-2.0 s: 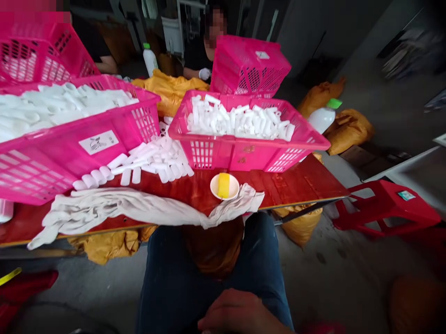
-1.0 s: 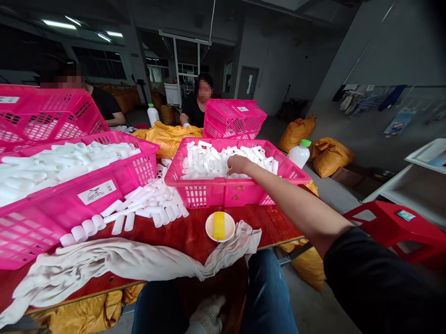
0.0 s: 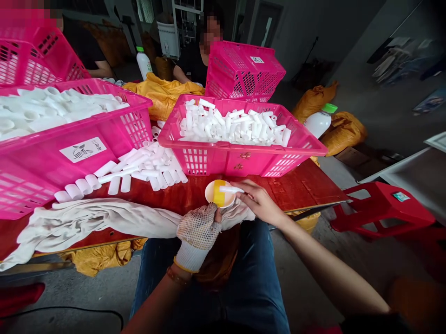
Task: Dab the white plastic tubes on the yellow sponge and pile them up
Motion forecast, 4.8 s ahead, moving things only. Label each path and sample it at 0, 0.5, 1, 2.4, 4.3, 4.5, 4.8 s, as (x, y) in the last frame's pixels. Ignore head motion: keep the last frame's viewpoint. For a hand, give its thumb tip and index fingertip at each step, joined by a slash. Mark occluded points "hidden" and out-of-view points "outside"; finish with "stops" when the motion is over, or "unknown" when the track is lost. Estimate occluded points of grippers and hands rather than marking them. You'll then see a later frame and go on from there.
white plastic tube: (229, 189) (222, 200) (223, 199) (226, 204) hidden hidden hidden
right hand: (238, 194)/(229, 186) (233, 205)/(221, 196) (231, 206)/(223, 195) (234, 211)/(227, 203) unknown

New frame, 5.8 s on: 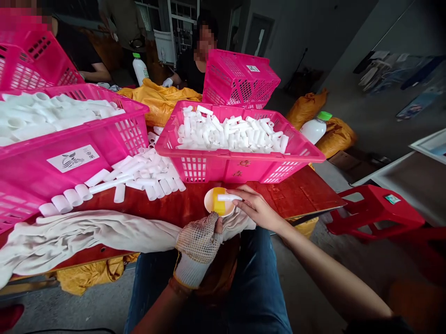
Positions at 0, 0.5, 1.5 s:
white plastic tube: (228, 198) (223, 207) (225, 209)
left hand: (220, 222)/(214, 219) (215, 225)/(210, 228) (215, 224)/(214, 229)
right hand: (234, 202)/(225, 192) (233, 214)/(222, 205) (233, 217)/(224, 207)

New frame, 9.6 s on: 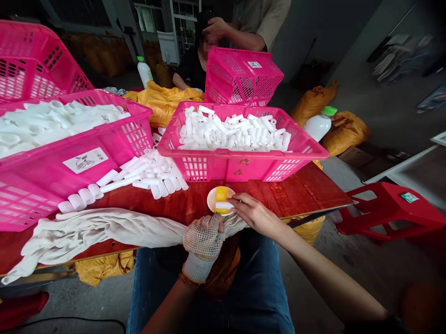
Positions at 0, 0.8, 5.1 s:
right hand: (235, 213)/(224, 204) (234, 216)/(225, 205) (245, 160)/(240, 159)

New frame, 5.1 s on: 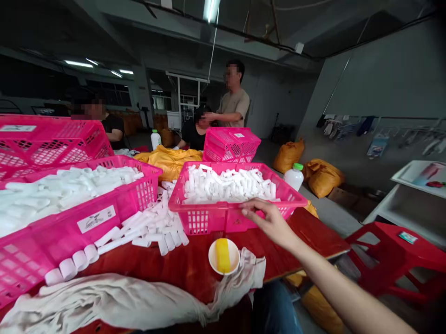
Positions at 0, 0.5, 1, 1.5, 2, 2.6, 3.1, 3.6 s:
white plastic tube: hidden hidden (236, 213) (235, 253) (231, 259) (232, 263) stops
right hand: (244, 211)/(240, 209) (200, 180)/(200, 180) (240, 213)/(230, 211) (242, 259)/(232, 245) (242, 267)/(231, 257) stops

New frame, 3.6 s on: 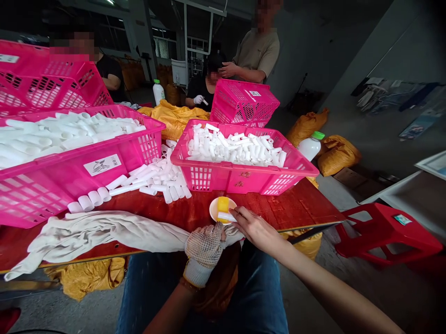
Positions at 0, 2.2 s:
white plastic tube: (226, 217) (238, 219)
left hand: (220, 230)/(219, 229) (138, 181)/(154, 188)
right hand: (236, 224)/(229, 212) (245, 227)/(232, 223)

